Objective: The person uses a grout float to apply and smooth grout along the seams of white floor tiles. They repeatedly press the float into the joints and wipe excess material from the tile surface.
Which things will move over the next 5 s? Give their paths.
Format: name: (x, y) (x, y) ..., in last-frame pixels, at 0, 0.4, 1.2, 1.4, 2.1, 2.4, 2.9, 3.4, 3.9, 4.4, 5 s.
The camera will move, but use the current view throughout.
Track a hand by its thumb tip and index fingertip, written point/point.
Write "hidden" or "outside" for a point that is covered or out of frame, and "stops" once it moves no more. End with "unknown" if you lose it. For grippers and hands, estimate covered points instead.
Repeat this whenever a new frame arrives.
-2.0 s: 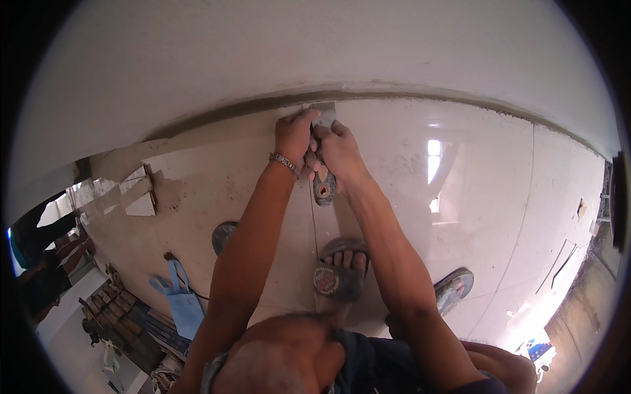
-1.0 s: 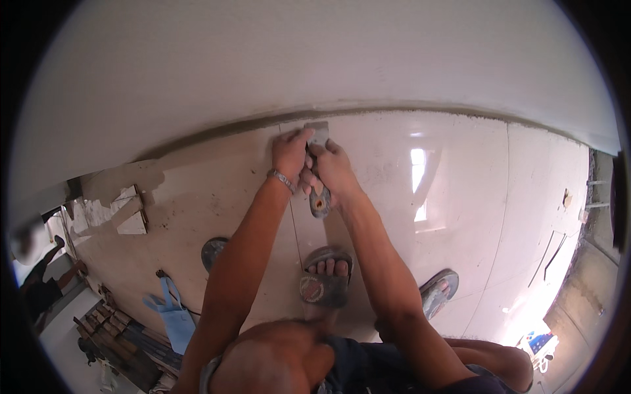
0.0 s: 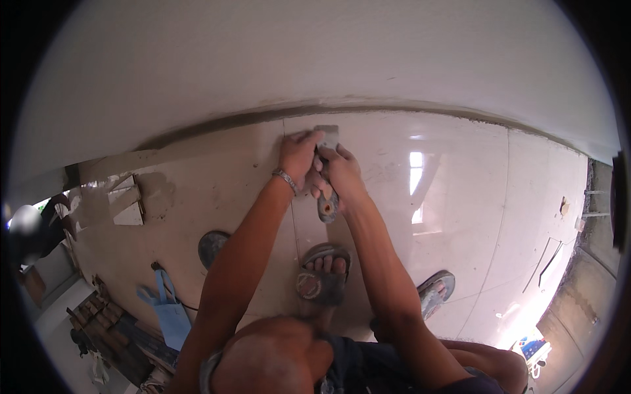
metal putty knife with grey and orange handle: (326, 173) (339, 165) (355, 172) (352, 166) (356, 157) (370, 163) (370, 157) (380, 157) (383, 159) (397, 163) (404, 159)
left hand: (320, 131)/(322, 142) (332, 121)/(333, 132) (346, 128)/(346, 140) (341, 125)/(341, 137) (346, 115)/(348, 126) (361, 122)/(362, 133) (359, 118)/(360, 128) (373, 118)/(373, 129) (375, 119)/(374, 129) (381, 119)/(379, 131) (390, 116)/(389, 129)
right hand: (322, 148)/(321, 151) (335, 141)/(333, 142) (351, 146)/(350, 149) (346, 140)/(345, 143) (349, 134)/(349, 137) (365, 139)/(364, 142) (364, 136)/(362, 137) (376, 136)/(374, 139) (378, 137)/(376, 139) (388, 139)/(385, 141) (396, 139)/(391, 140)

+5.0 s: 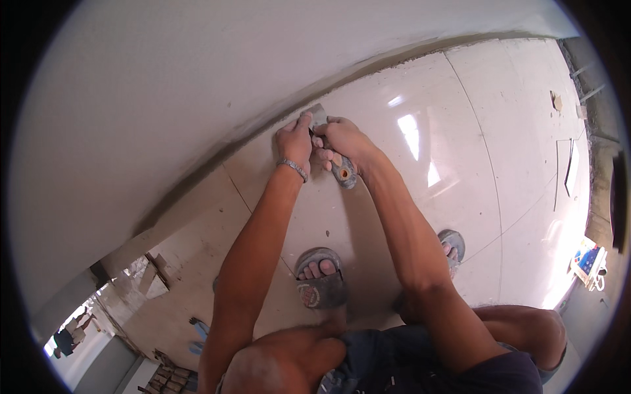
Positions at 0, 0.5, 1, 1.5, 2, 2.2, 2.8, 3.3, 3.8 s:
metal putty knife with grey and orange handle: (330, 147) (345, 145) (346, 136) (351, 163) (307, 246) (300, 238) (287, 237) stops
left hand: (308, 111)/(315, 123) (317, 110)/(320, 122) (324, 102)/(330, 114) (318, 129)/(323, 137) (268, 236)/(278, 237) (262, 242)/(271, 243) (249, 257)/(259, 259) (214, 259)/(215, 254) (354, 149)/(355, 120)
right hand: (320, 130)/(315, 134) (327, 127)/(326, 130) (335, 119)/(332, 123) (344, 133)/(342, 147) (429, 59)/(421, 57) (383, 81)/(374, 84) (277, 151)/(273, 135) (338, 77)/(345, 75) (388, 144)/(394, 138)

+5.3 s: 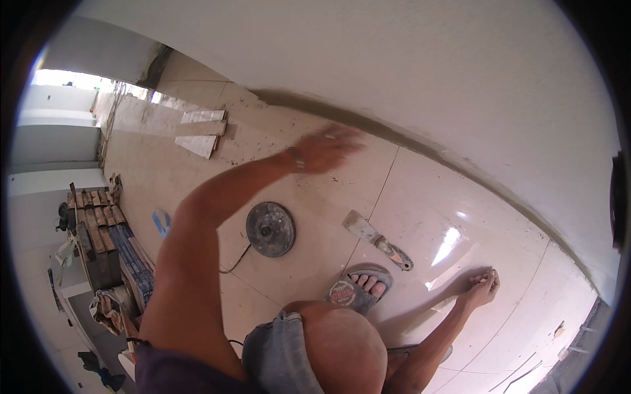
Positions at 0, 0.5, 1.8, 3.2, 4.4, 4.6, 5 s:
metal putty knife with grey and orange handle: (378, 240) (378, 240) (531, 317) (566, 276) (564, 276) stops
left hand: (343, 161)/(362, 145) (314, 135)/(317, 119) (445, 204)/(429, 166) (565, 263)/(560, 263) (561, 262)/(559, 261) (562, 259)/(558, 258) (562, 256)/(559, 255)
right hand: (491, 273)/(492, 270) (412, 231)/(415, 223) (528, 322)/(529, 317) (565, 285)/(563, 283) (563, 285)/(561, 280) (562, 284)/(561, 282) (564, 279)/(563, 273)

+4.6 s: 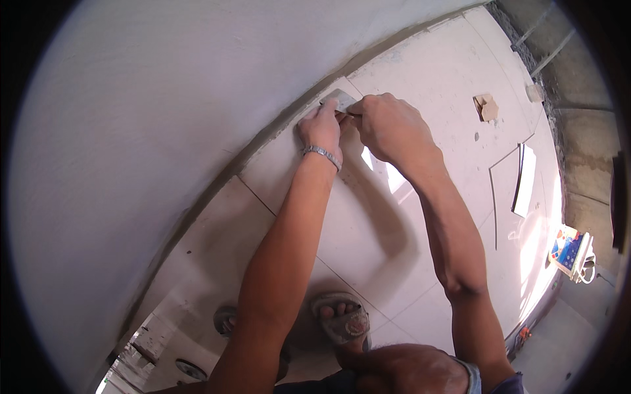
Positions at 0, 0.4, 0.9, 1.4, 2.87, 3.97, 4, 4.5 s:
metal putty knife with grey and orange handle: (353, 111) (349, 108) (344, 121) (342, 124) (325, 139) (307, 140) (310, 141) (309, 145)
left hand: (334, 99)/(335, 102) (330, 98)/(331, 98) (323, 107)/(331, 112) (322, 110)/(332, 118) (302, 124)/(310, 128) (289, 129)/(297, 133) stops
right hand: (369, 122)/(365, 122) (359, 117)/(350, 113) (353, 126)/(349, 124) (352, 130)/(347, 127) (331, 147)/(325, 145) (316, 156)/(317, 154) (315, 157)/(318, 157) (313, 162)/(315, 162)

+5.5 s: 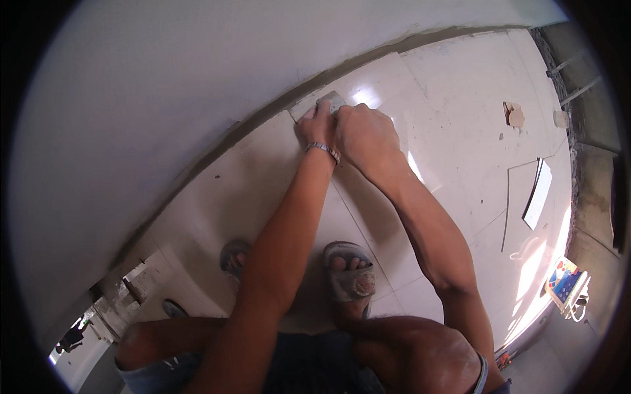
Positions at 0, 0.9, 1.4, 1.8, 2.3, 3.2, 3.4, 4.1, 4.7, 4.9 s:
metal putty knife with grey and orange handle: (340, 115) (335, 119) (331, 115) (329, 114) (324, 117) (315, 128) (315, 132) (313, 128) (336, 142) (394, 159)
left hand: (324, 98)/(333, 104) (319, 102)/(327, 106) (315, 100)/(321, 105) (314, 97)/(317, 102) (309, 106)/(316, 110) (299, 113)/(307, 118) (299, 112)/(305, 117) (300, 113)/(306, 116) (298, 127)/(291, 128) (310, 132)/(286, 126)
right hand: (344, 125)/(345, 127) (339, 135)/(341, 136) (335, 133)/(335, 133) (332, 133)/(333, 132) (328, 139)/(330, 139) (316, 146)/(318, 146) (315, 151)/(318, 151) (312, 150)/(314, 147) (341, 156)/(338, 137) (393, 170)/(401, 153)

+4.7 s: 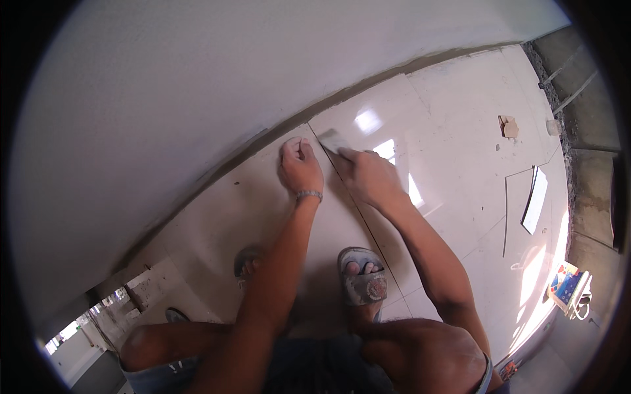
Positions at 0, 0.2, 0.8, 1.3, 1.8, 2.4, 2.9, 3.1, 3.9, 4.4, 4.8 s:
metal putty knife with grey and orange handle: (346, 154) (398, 170) (425, 194) (432, 195) (433, 194) (361, 193) (322, 175) (313, 163) (313, 158) (312, 176) (311, 176)
left hand: (309, 140)/(303, 141) (320, 145)/(298, 139) (334, 139)/(293, 135) (458, 102)/(444, 75) (270, 192)/(261, 160) (314, 164)/(308, 137) (299, 151)/(305, 165) (296, 140)/(305, 149) (296, 134)/(306, 139) (294, 148)/(304, 150) (291, 149)/(301, 153)
right hand: (351, 166)/(347, 149) (397, 179)/(404, 164) (422, 204)/(431, 196) (424, 203)/(431, 198) (431, 202)/(434, 198) (361, 188)/(358, 191) (317, 166)/(315, 171) (308, 153)/(303, 158) (308, 150)/(305, 155) (306, 170)/(303, 174) (302, 166)/(298, 171)

